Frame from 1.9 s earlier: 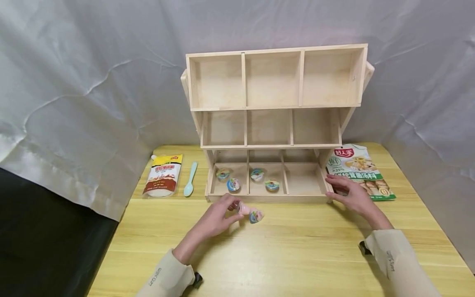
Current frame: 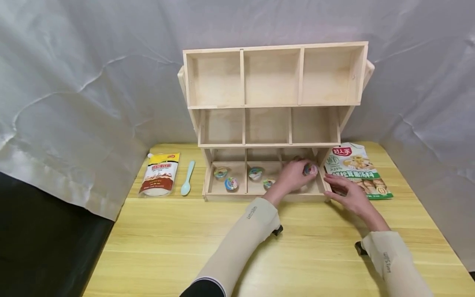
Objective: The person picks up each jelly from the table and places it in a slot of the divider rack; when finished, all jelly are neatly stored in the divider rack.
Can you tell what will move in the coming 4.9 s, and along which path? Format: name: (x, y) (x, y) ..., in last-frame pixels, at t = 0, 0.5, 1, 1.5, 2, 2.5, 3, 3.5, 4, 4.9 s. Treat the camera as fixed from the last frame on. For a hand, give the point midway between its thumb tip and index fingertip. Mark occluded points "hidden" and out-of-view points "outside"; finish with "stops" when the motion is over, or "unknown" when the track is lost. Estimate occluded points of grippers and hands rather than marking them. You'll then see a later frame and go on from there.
left hand: (315, 169) (313, 168) (314, 169) (315, 171) (315, 171) (301, 172) (263, 201) (257, 217) stops

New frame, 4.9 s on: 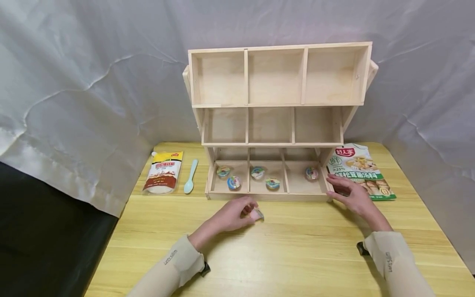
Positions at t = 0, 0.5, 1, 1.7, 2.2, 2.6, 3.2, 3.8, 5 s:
pink jelly cup: (256, 214) (254, 216) (255, 216) (267, 204) (289, 187) (301, 182) (305, 185) (303, 186) (299, 185)
left hand: (258, 214) (260, 217) (260, 216) (270, 203) (291, 186) (304, 182) (310, 184) (308, 185) (305, 185)

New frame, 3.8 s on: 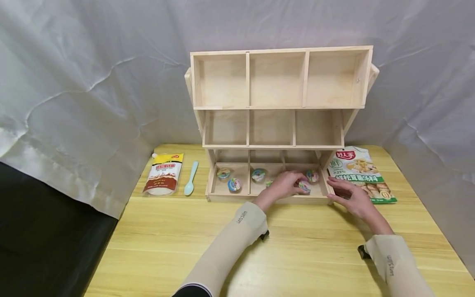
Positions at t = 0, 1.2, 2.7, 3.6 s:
left hand: (309, 187) (305, 187) (248, 181) (207, 175)
right hand: (328, 188) (328, 188) (329, 188) (339, 180)

